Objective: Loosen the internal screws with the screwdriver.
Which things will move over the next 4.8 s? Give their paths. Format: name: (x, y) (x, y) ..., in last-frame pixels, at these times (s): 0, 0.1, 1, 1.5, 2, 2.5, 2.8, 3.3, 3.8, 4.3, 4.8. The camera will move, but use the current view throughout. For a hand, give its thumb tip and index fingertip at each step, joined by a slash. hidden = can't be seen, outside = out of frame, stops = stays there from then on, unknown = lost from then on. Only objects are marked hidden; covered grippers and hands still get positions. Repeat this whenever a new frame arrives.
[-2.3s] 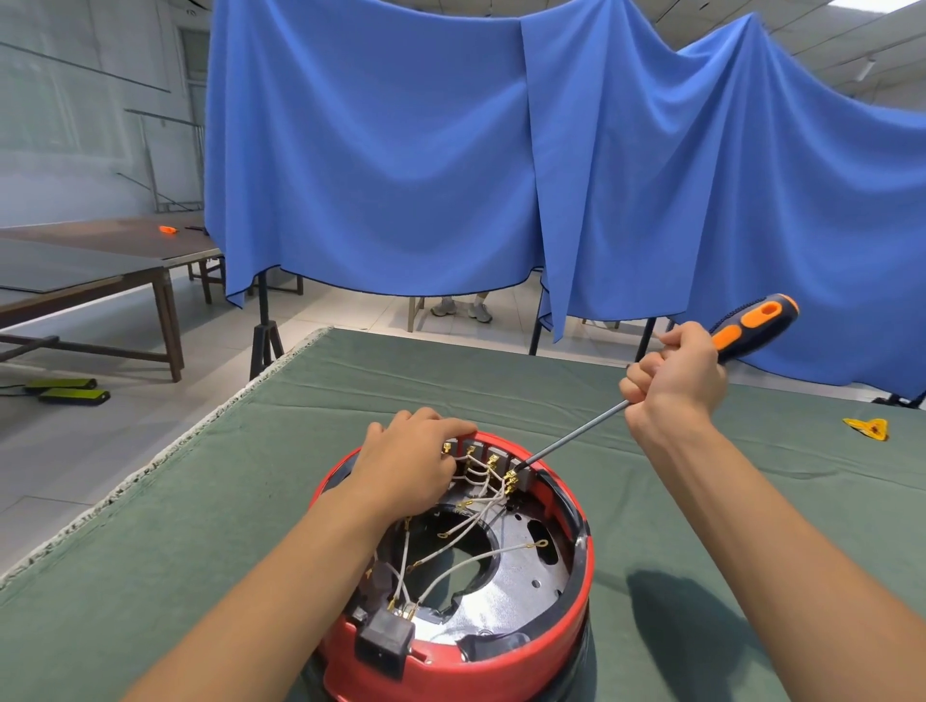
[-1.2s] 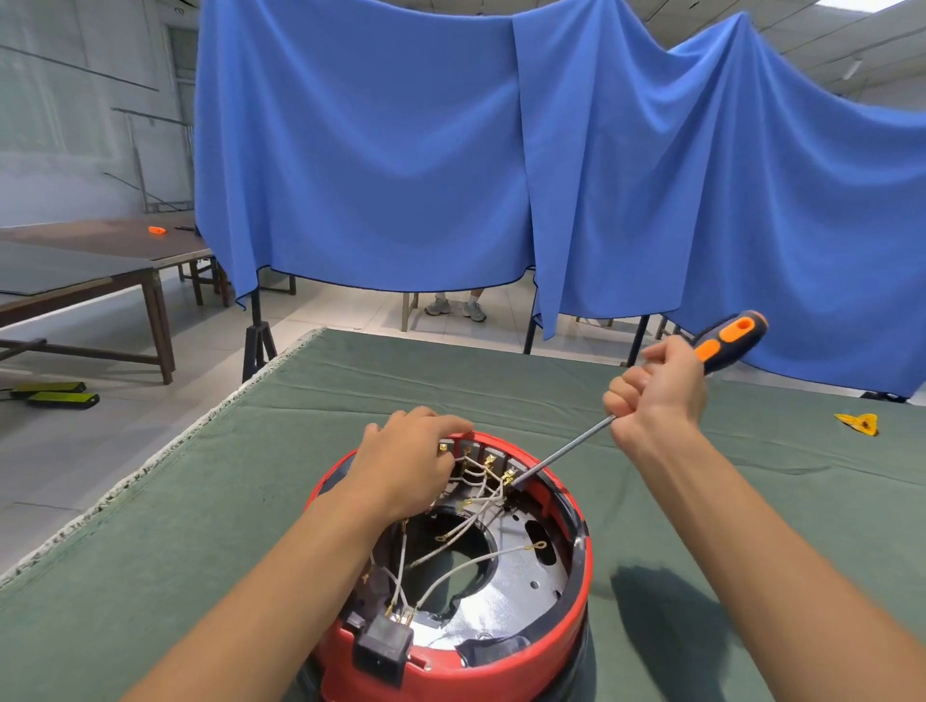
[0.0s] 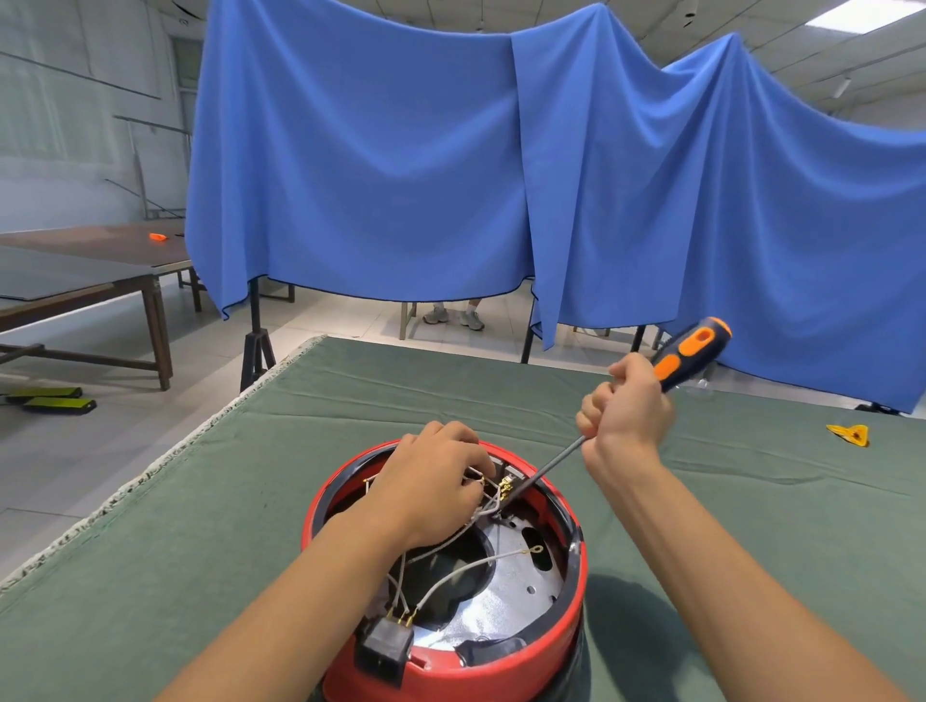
black and orange screwdriver: (653, 379) (662, 373) (691, 345) (691, 355) (693, 383) (639, 397) (680, 364) (685, 343) (660, 323) (623, 323) (587, 288)
left hand: (479, 469)/(502, 463) (478, 471)/(502, 466) (479, 469)/(501, 465) (477, 469)/(504, 466) (473, 468)/(501, 468) (469, 469)/(499, 467) (466, 464)/(501, 465) (461, 456)/(486, 454) (462, 461)/(481, 439) (461, 458)/(481, 440) (457, 460)/(474, 422)
right hand: (604, 371)/(631, 390) (614, 369)/(644, 390) (639, 335)/(670, 365) (642, 348)/(668, 368) (648, 380)/(668, 390) (599, 395)/(623, 406) (631, 359)/(658, 374) (633, 334)/(662, 363) (608, 312)/(640, 344) (569, 314)/(592, 347) (553, 286)/(556, 317)

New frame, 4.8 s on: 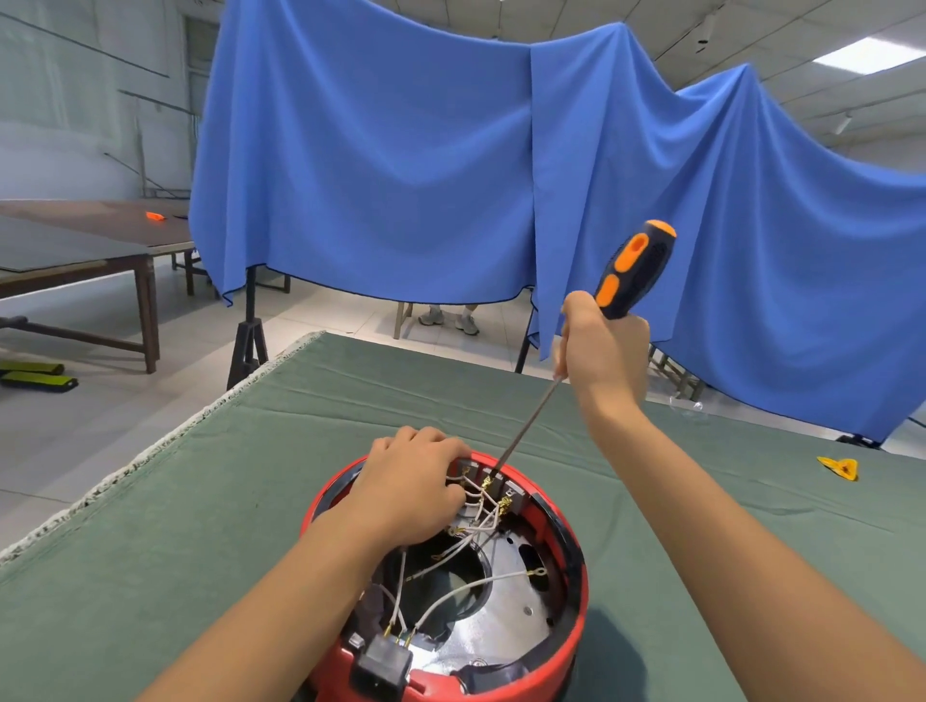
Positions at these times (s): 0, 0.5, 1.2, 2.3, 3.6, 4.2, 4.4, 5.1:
black and orange screwdriver: (603, 308) (624, 331) (641, 337) (614, 313) (575, 303) (628, 338) (640, 343) (608, 313)
right hand: (569, 303)/(570, 335) (595, 334)/(591, 344) (597, 327)/(611, 362) (585, 316)/(595, 332) (540, 304)/(561, 329) (596, 338)/(599, 347) (607, 343)/(612, 351) (565, 310)/(589, 337)

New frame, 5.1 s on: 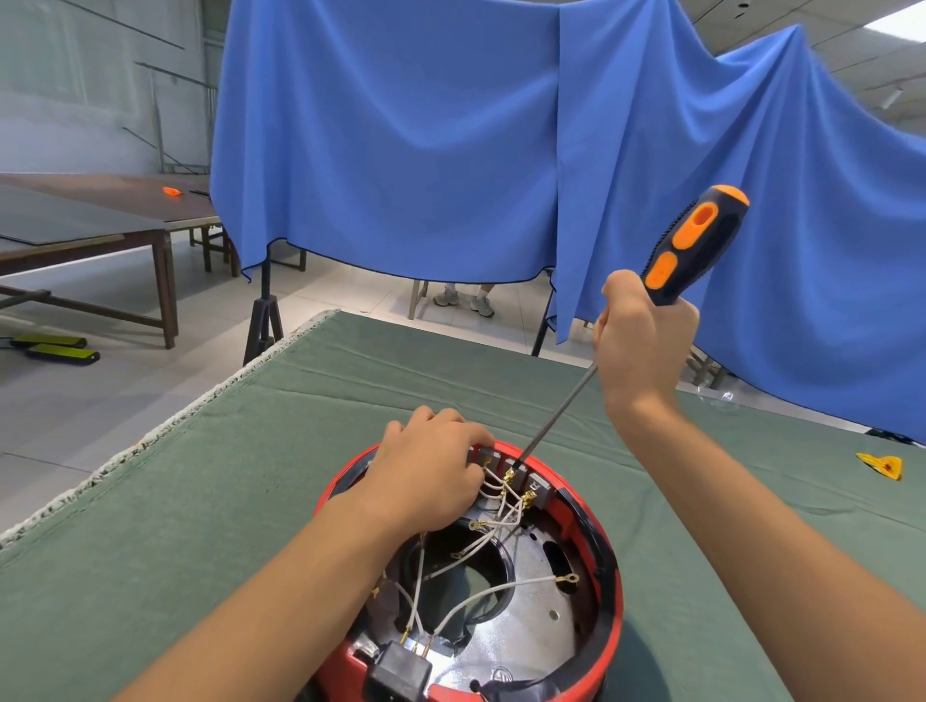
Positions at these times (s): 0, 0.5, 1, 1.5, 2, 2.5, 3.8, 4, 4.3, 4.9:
black and orange screwdriver: (654, 292) (683, 309) (671, 302) (666, 363) (722, 331) (718, 334) (677, 310) (688, 343) (697, 380) (731, 337)
right hand: (604, 289)/(632, 320) (630, 305)/(650, 337) (628, 301)/(643, 322) (628, 364)/(637, 366) (674, 321)/(687, 343) (669, 320)/(678, 351) (636, 308)/(650, 327) (651, 337)/(659, 349) (659, 373)/(665, 381) (679, 322)/(693, 350)

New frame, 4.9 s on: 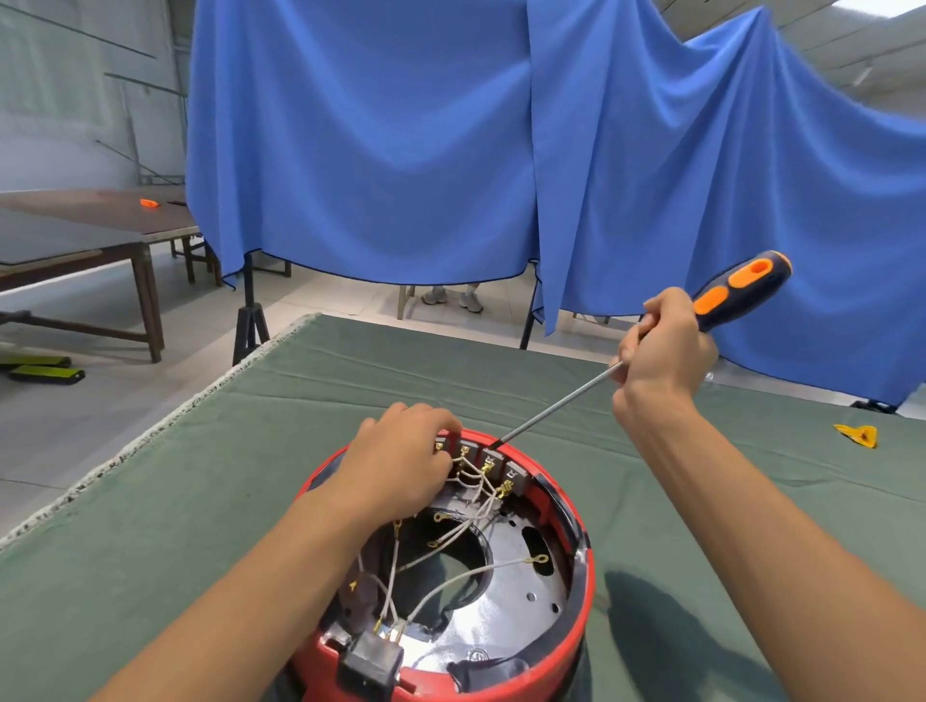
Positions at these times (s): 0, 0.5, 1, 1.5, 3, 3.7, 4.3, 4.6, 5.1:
black and orange screwdriver: (690, 317) (629, 318) (674, 304) (664, 313) (679, 315) (596, 296) (646, 292) (676, 323) (638, 302)
left hand: (440, 440)/(463, 413) (437, 458)/(458, 419) (439, 439)/(494, 430) (447, 449)/(493, 419) (444, 449)/(486, 417) stops
right hand: (642, 306)/(655, 332) (588, 307)/(570, 335) (626, 288)/(623, 326) (618, 292)/(617, 326) (634, 307)/(636, 328) (549, 289)/(576, 324) (608, 293)/(620, 314) (633, 317)/(638, 335) (590, 288)/(594, 331)

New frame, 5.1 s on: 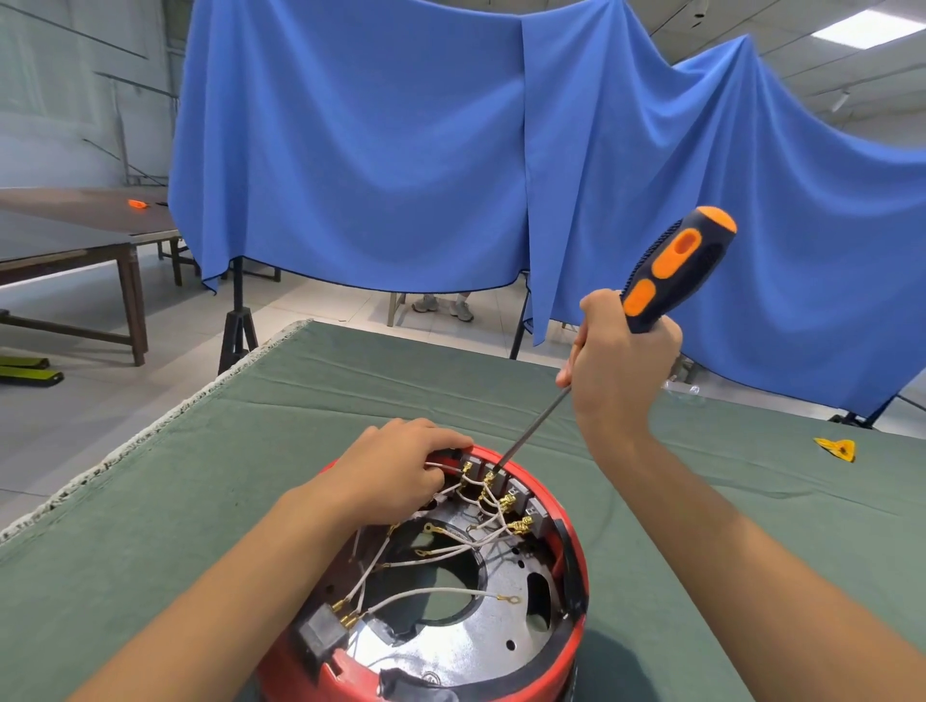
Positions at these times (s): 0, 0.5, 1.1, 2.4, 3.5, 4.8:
black and orange screwdriver: (631, 318) (592, 312) (635, 309) (644, 312) (689, 344) (586, 311)
right hand: (585, 304)/(587, 345) (546, 304)/(568, 340) (598, 310)/(605, 328) (605, 306)/(604, 327) (642, 330)/(648, 354) (543, 301)/(548, 337)

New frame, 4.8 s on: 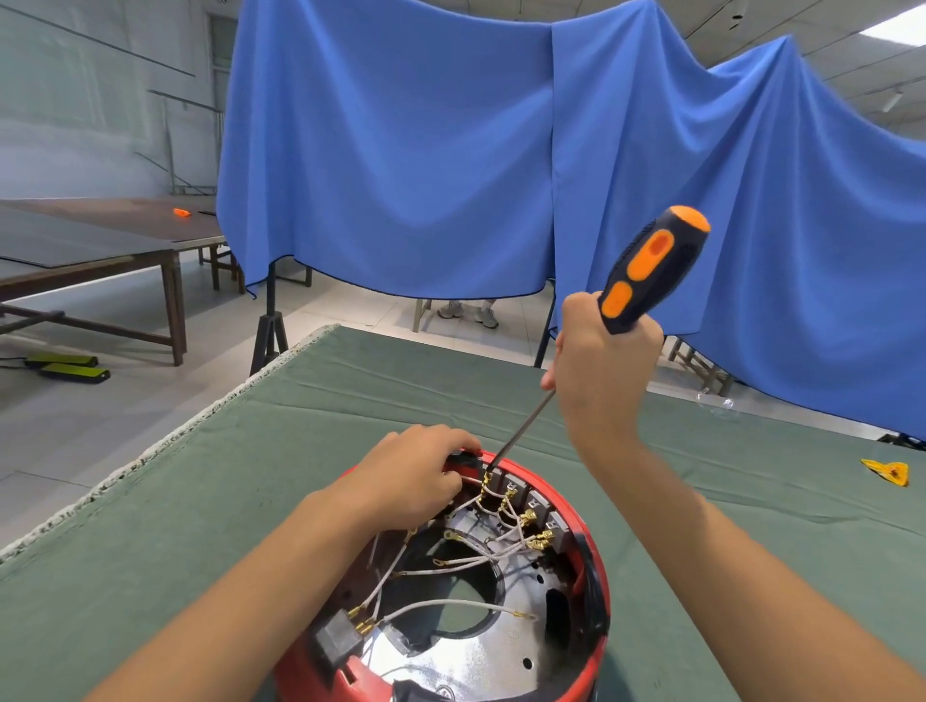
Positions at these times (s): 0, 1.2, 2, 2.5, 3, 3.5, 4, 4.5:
black and orange screwdriver: (612, 321) (617, 351) (639, 321) (661, 335) (652, 323) (644, 325) (622, 335) (638, 308)
right hand: (567, 310)/(572, 347) (572, 324)/(581, 370) (605, 323)/(605, 337) (616, 324)/(621, 347) (600, 308)/(601, 347) (588, 306)/(586, 341) (570, 316)/(567, 351) (593, 302)/(597, 330)

